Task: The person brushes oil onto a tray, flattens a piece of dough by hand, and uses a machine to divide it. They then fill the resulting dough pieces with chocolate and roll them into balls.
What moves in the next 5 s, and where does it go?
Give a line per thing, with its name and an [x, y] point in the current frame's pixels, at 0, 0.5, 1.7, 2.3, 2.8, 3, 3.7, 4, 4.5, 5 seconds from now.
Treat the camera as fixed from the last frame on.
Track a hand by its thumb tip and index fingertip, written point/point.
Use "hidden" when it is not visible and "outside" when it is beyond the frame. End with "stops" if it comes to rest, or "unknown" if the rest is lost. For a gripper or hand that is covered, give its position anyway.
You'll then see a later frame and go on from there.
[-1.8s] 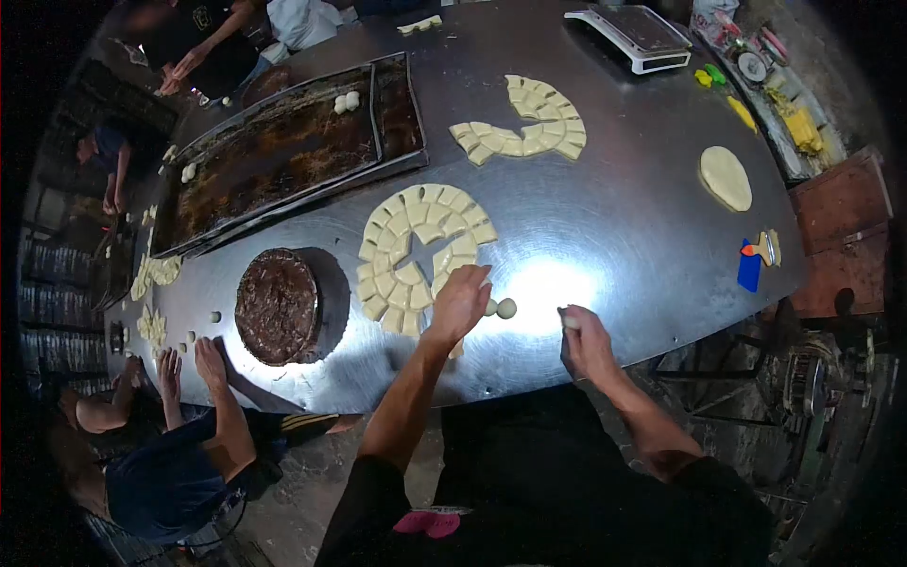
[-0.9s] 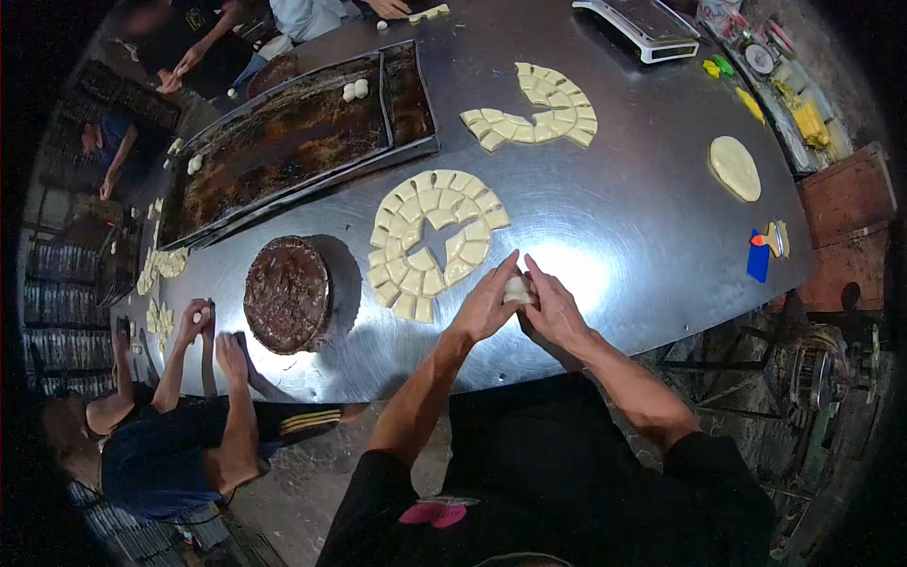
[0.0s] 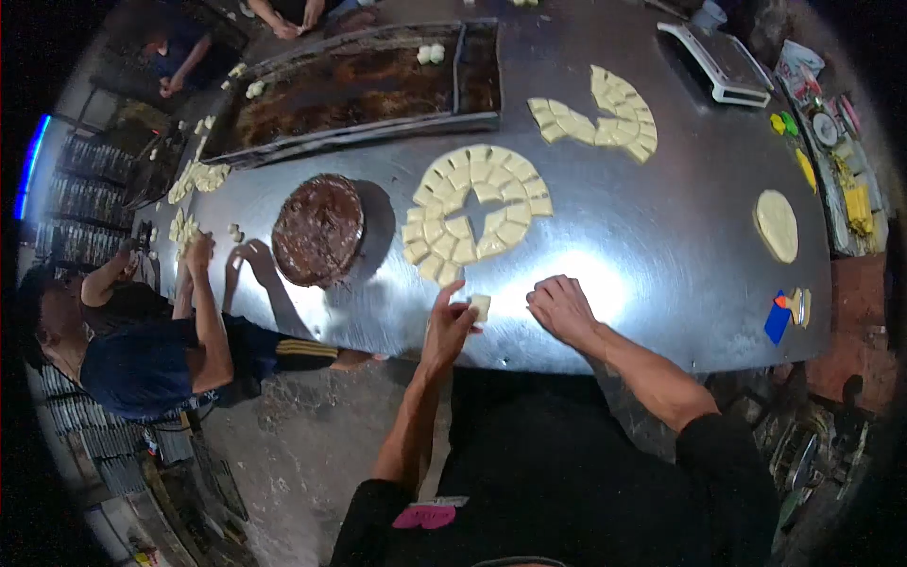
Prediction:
cluster of four dough balls: [490, 202] [460, 163] [416, 103] stops
small dough piece: [479, 308] [370, 310] [471, 275] [323, 238] [318, 248] [330, 267] [401, 305] [359, 297] [406, 295] hidden
left hand: [474, 308]/[469, 289] [366, 307]/[373, 301] [448, 265]/[447, 251] [374, 309]/[364, 289] [347, 317]/[346, 305] [337, 290]/[349, 277] [395, 305]/[394, 294] [368, 305]/[367, 285] [411, 298]/[425, 285] [442, 279]/[441, 275]
right hand: [534, 309]/[534, 298] [450, 163]/[450, 159] [488, 277]/[485, 261] [342, 241]/[316, 225] [339, 247]/[321, 251] [337, 265]/[323, 259] [409, 302]/[406, 289] [366, 297]/[364, 290] [414, 295]/[413, 292] [549, 294]/[544, 292]

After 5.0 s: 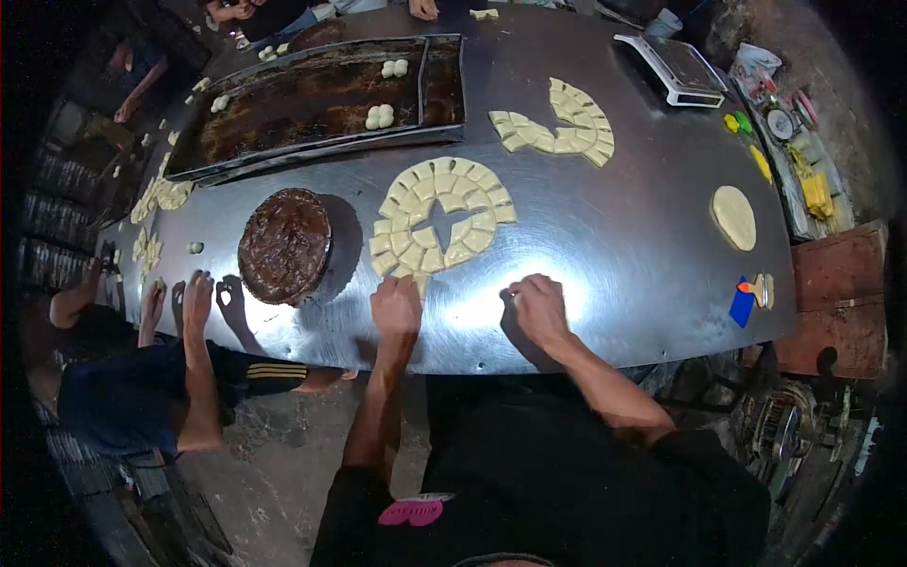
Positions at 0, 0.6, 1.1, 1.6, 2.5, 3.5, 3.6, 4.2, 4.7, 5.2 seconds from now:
small dough piece: [419, 285] [400, 330] [378, 333] [472, 297] [315, 260] [354, 295] [363, 310] [318, 316] [514, 296] hidden
left hand: [413, 288]/[411, 285] [396, 330]/[382, 318] [370, 322]/[370, 316] [462, 294]/[464, 285] [352, 335]/[341, 313] [344, 310]/[344, 299] [353, 320]/[349, 310] [319, 320]/[322, 299] [481, 323]/[478, 305] [406, 282]/[399, 277]
right hand: [520, 295]/[514, 294] [544, 272]/[542, 267] [512, 280]/[517, 259] [482, 295]/[480, 284] [319, 264]/[304, 239] [365, 303]/[346, 277] [379, 323]/[362, 300] [322, 320]/[312, 310] [522, 302]/[526, 300] [552, 324]/[550, 322]

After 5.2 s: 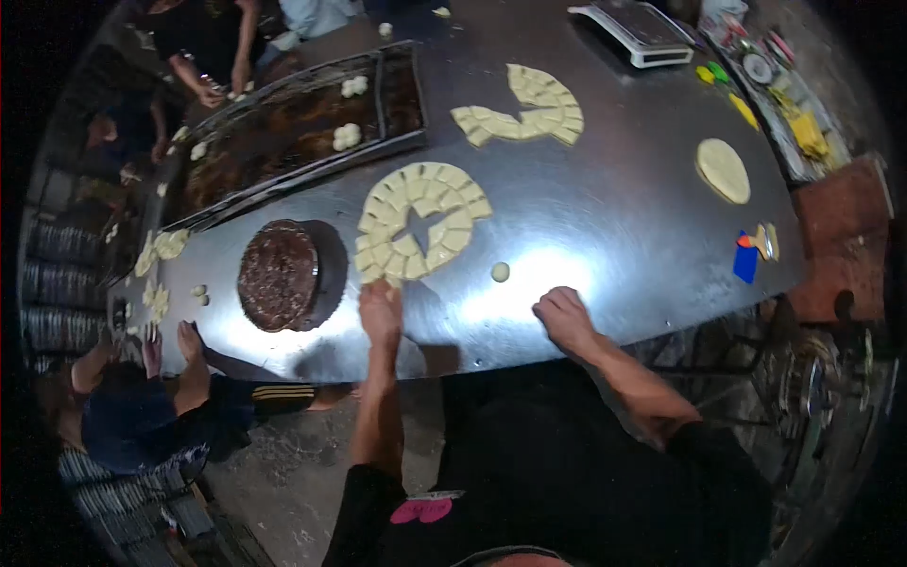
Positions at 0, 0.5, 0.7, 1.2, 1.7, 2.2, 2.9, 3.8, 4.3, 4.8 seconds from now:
small dough piece: [391, 282] [391, 329] [382, 321] [403, 326] [470, 294] [343, 281] [304, 316] [330, 322] [341, 324] [563, 289]
left hand: [393, 291]/[386, 288] [388, 325]/[380, 314] [377, 321]/[377, 310] [400, 322]/[402, 313] [452, 290]/[451, 280] [368, 324]/[343, 305] [303, 336]/[308, 325] [317, 331]/[316, 316] [334, 327]/[340, 309] [465, 275]/[454, 258]
right hand: [541, 311]/[537, 309] [565, 250]/[568, 248] [540, 305]/[537, 298] [483, 267]/[485, 249] [480, 289]/[475, 279] [338, 296]/[332, 270] [301, 314]/[285, 312] [318, 315]/[313, 309] [330, 320]/[328, 315] [572, 313]/[568, 299]

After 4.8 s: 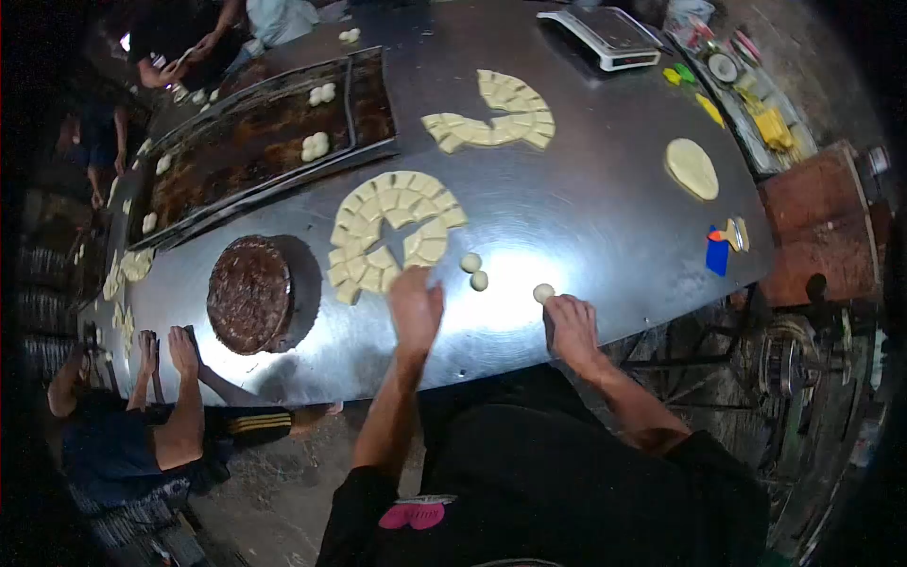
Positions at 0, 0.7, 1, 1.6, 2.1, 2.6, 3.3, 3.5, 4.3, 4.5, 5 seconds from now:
small dough piece: [543, 293] hidden hidden hidden [499, 280] stops
small dough piece: [415, 265] [400, 308] [383, 334] [405, 326] [436, 319] [339, 313] [278, 313] [285, 324] [357, 354] [338, 344] [349, 328]
left hand: [445, 286]/[433, 269] [395, 318]/[391, 294] [384, 331]/[371, 317] [391, 327]/[396, 314] [424, 324]/[423, 314] [339, 344]/[328, 327] [289, 385]/[290, 372] [280, 359]/[285, 344] [340, 361]/[336, 347] [320, 358]/[318, 339] [336, 333]/[343, 314]
right hand: [554, 317]/[549, 304] [524, 300]/[524, 296] [524, 270]/[520, 265] [456, 296]/[450, 265] [434, 322]/[431, 312] [315, 314]/[313, 297] [275, 316]/[257, 319] [264, 330]/[254, 330] [330, 352]/[325, 341] [322, 344]/[312, 334] [343, 332]/[337, 325]

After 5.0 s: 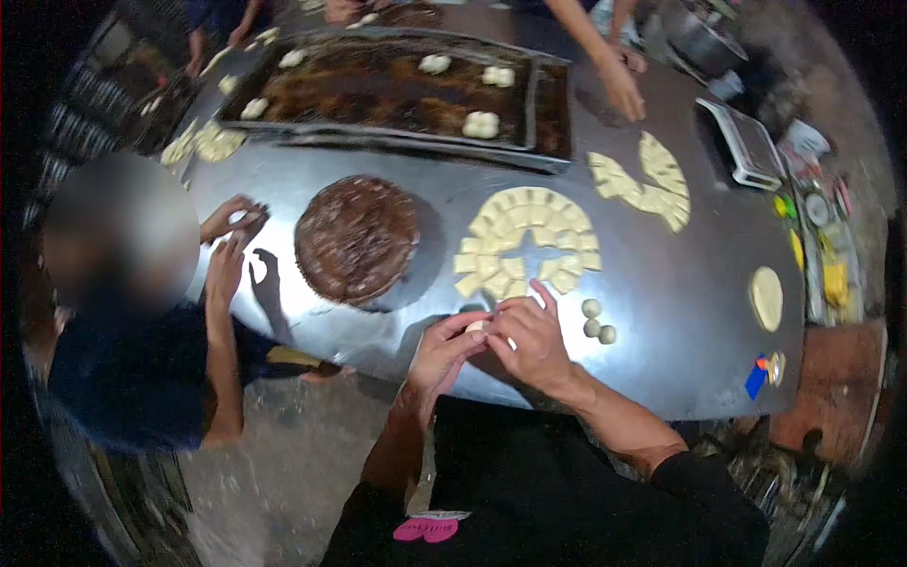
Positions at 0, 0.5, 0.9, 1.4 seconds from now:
small dough piece: [478, 327] [638, 358] hidden hidden
small dough piece: [563, 282] [563, 282] [563, 282] [535, 347]
left hand: [478, 332]/[489, 315] [564, 302]/[554, 292] [566, 286]/[552, 289] [533, 333]/[532, 322]
right hand: [491, 336]/[492, 328] [639, 380]/[638, 376] [643, 365]/[644, 361] [653, 323]/[655, 321]

